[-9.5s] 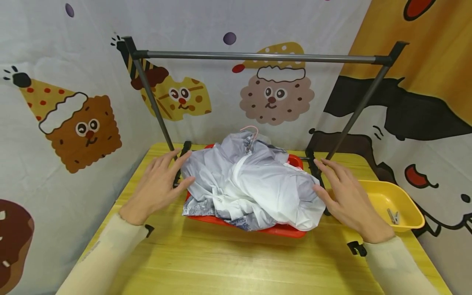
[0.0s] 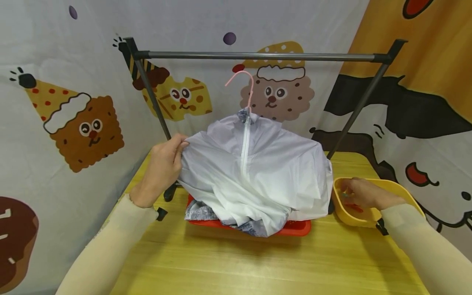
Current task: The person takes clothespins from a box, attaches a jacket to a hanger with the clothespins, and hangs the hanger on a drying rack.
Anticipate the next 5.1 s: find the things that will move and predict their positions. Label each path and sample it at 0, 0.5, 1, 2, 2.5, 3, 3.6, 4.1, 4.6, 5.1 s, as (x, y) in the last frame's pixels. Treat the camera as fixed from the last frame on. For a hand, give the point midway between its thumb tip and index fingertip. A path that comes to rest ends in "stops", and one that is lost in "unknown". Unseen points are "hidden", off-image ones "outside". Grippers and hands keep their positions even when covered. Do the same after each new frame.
teal clothespin: (347, 196) (347, 195) (348, 193) (351, 191) (352, 182) (348, 165) (331, 153) (321, 149) (310, 147) (301, 148)
right hand: (345, 198) (345, 199) (347, 201) (351, 194) (354, 180) (352, 162) (338, 152) (328, 150) (318, 148) (309, 150)

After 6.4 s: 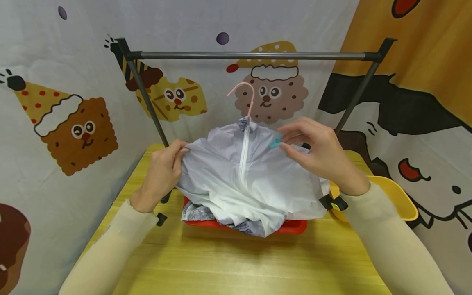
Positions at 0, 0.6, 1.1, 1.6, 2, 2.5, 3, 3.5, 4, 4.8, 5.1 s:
teal clothespin: (277, 141) (264, 138) (251, 136) (236, 133) (225, 130) (212, 134) (208, 139) (206, 142) (205, 142) (203, 142) (200, 142)
right hand: (282, 141) (269, 139) (256, 137) (239, 132) (228, 130) (214, 130) (210, 135) (205, 138) (202, 138) (212, 138) (227, 140)

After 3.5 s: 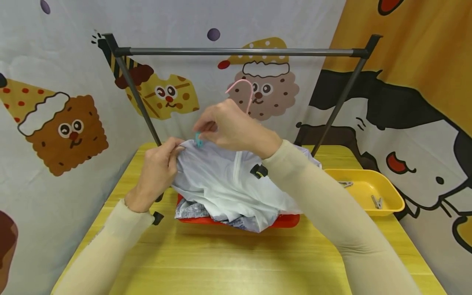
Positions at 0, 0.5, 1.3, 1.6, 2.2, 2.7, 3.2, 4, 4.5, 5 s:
teal clothespin: (198, 139) (197, 139) (195, 139) (193, 140) (190, 140) (189, 141) (188, 142) (185, 145) stops
left hand: (184, 147) (186, 147) (185, 148) (183, 149) (181, 150) (180, 150) (179, 151) (176, 153) stops
right hand: (198, 135) (194, 135) (204, 135) (220, 136) (258, 139) (285, 144) (308, 150) (330, 158) (339, 178) (344, 189)

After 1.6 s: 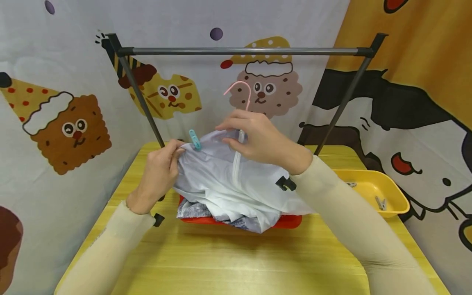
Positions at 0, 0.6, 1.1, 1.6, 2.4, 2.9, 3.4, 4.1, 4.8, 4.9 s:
teal clothespin: (195, 139) (193, 139) (191, 140) (190, 142) (187, 145) stops
left hand: (186, 148) (184, 149) (182, 150) (181, 151) (178, 153) (177, 155) stops
right hand: (222, 136) (260, 139) (288, 144) (312, 150) (333, 159) (343, 178) (348, 190) (350, 196) stops

